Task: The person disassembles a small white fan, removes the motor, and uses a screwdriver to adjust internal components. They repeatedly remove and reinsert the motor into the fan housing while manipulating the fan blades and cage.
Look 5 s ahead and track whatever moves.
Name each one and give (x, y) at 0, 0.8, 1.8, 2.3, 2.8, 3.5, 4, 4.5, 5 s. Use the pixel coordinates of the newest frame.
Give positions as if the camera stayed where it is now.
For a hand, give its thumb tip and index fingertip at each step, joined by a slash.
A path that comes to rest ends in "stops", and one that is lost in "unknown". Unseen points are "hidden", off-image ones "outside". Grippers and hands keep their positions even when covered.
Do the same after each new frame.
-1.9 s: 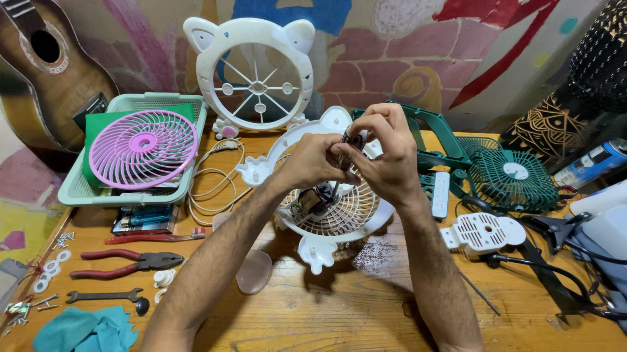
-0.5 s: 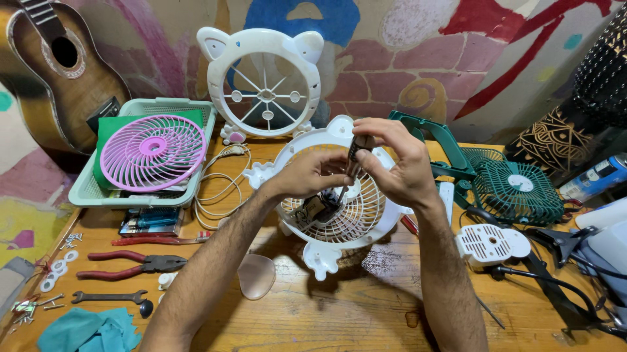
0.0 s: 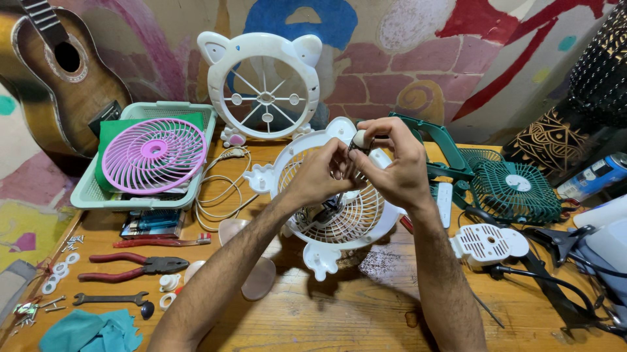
screwdriver with dotted grip: (353, 154) (336, 157) (309, 136) (320, 145) (321, 146) (322, 147) (325, 148) stops
motor rotor with black bracket: (331, 204) (331, 204) (317, 198) stops
left hand: (361, 184)/(347, 159) (354, 186)/(344, 164) (322, 141)/(310, 139) (329, 153)/(319, 153) (330, 155)/(318, 157) (331, 158)/(323, 157) stops
right hand: (355, 153)/(367, 135) (342, 156)/(343, 125) (327, 205)/(340, 202) (325, 205)/(339, 197) (335, 204)/(331, 199) (331, 206)/(331, 200) (331, 205)/(332, 199) (330, 203)/(343, 204) (329, 202)/(339, 201)

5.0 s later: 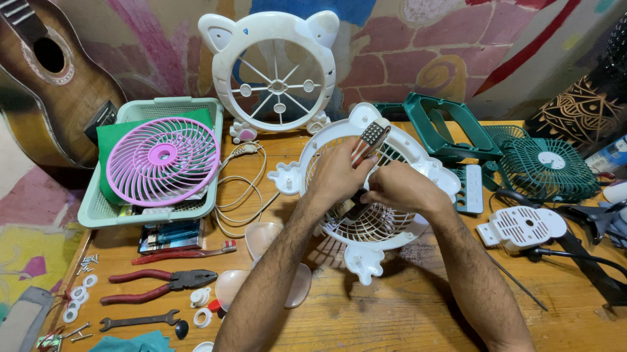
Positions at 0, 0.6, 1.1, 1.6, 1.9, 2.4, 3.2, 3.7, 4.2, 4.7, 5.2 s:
screwdriver with dotted grip: (364, 146) (391, 142) (417, 156) (422, 156) (424, 158) (424, 160) (418, 158) (406, 154) (399, 163) (383, 164) (385, 163)
motor rotor with black bracket: (359, 198) (368, 207) stops
left hand: (373, 158)/(365, 151) (393, 166)/(391, 141) (413, 181)/(417, 150) (416, 182)/(420, 150) (416, 183)/(422, 152) (415, 183)/(420, 153) (413, 179)/(415, 154) (407, 175)/(402, 151) (394, 179)/(400, 156) (400, 172)/(376, 159) (407, 180)/(387, 148)
right hand: (367, 200)/(377, 197) (401, 172)/(399, 147) (416, 152)/(427, 132) (421, 152)/(432, 133) (423, 154)/(435, 133) (423, 156)/(435, 134) (415, 168)/(426, 138) (398, 163)/(419, 127) (418, 165)/(403, 133) (388, 171)/(409, 141) (385, 165)/(396, 138)

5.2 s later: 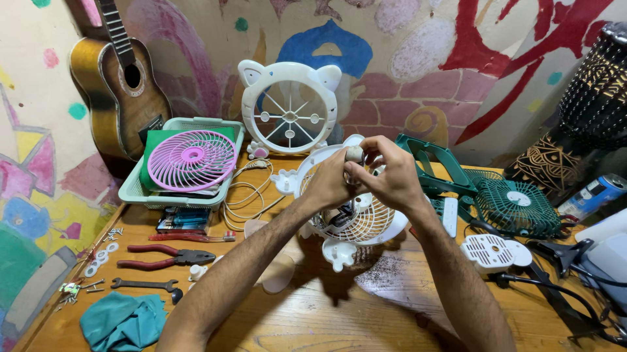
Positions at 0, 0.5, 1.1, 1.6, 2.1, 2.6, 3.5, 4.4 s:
screwdriver with dotted grip: (353, 168) (360, 170) (312, 151) (300, 159) (298, 162) (296, 166) (307, 179) (312, 181)
left hand: (371, 185)/(358, 160) (365, 193)/(357, 177) (336, 155)/(333, 158) (327, 165)/(315, 172) (322, 167)/(311, 172) (320, 172)/(310, 173) (327, 186)/(316, 185) (330, 190)/(319, 188)
right hand: (350, 166)/(360, 148) (378, 157)/(370, 143) (344, 209)/(358, 203) (354, 213)/(354, 213) (344, 215)/(361, 217) (355, 213)/(344, 207) (351, 211)/(350, 210) (350, 211)/(350, 209)

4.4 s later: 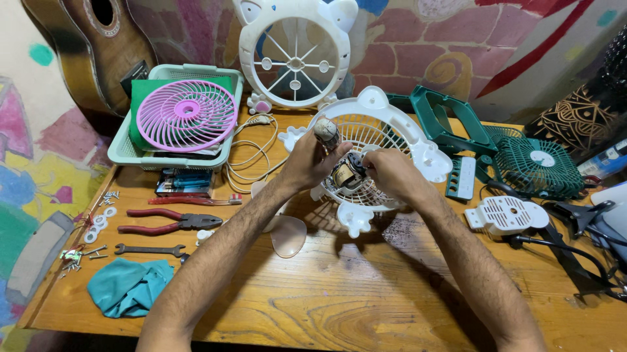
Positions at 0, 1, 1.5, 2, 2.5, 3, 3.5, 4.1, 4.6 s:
screwdriver with dotted grip: (329, 138) (343, 132) (363, 131) (360, 143) stops
left hand: (350, 149)/(336, 146) (358, 139)/(347, 125) (356, 139)/(359, 126) (348, 153)/(343, 147) (346, 158)/(339, 149) stops

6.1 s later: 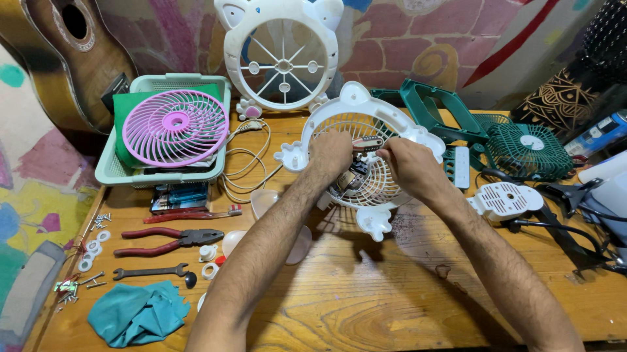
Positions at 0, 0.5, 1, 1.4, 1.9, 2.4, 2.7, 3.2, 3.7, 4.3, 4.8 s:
screwdriver with dotted grip: (360, 145) (365, 111) (269, 98) (156, 168) (11, 242) (13, 256) (27, 248) (132, 194) (258, 149) (306, 135) (307, 140)
left hand: (343, 155)/(341, 147) (366, 124)/(361, 122) (286, 109)/(273, 100) (170, 181)/(157, 174) (35, 249)/(16, 249) (33, 262)/(16, 265) (44, 253)/(30, 260) (144, 208)/(129, 203) (270, 167)/(250, 154) (313, 155)/(291, 140) (313, 160)/(291, 144)
right hand: (379, 153)/(389, 154) (375, 174)/(372, 167) (319, 193)/(314, 186) (247, 226)/(237, 220) (146, 264)/(135, 261) (86, 281)/(89, 272) (84, 278)/(83, 270) (172, 209)/(174, 201) (330, 154)/(322, 145) (351, 172)/(361, 162) (351, 171)/(359, 167)

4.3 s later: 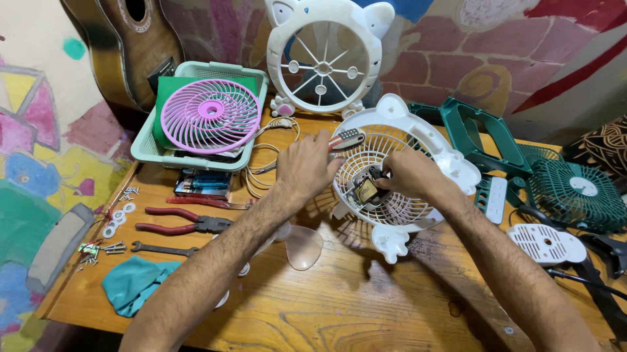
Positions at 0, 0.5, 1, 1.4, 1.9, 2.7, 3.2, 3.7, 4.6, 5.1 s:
screwdriver with dotted grip: (339, 142) (339, 147) (341, 146) (339, 145) (375, 135) (372, 137) (372, 144) (392, 157) (504, 294) (503, 299)
motor rotor with black bracket: (377, 179) (377, 177) (377, 177) (377, 178) (381, 176) (392, 158) (403, 159) (443, 176) (567, 254) (571, 277)
left hand: (343, 163)/(323, 145) (342, 167)/(322, 148) (338, 168)/(320, 149) (337, 166)/(319, 148) (363, 152)/(361, 131) (359, 157)/(360, 131) (363, 178)/(358, 137) (383, 166)/(378, 147) (492, 304)/(494, 283) (494, 302)/(492, 287)
right hand: (379, 185)/(391, 177) (379, 184)/(388, 181) (376, 184)/(387, 177) (378, 181)/(383, 179) (377, 177)/(393, 177) (392, 158)/(401, 157) (404, 157)/(407, 156) (455, 169)/(452, 168) (596, 252)/(580, 248) (601, 280)/(584, 274)

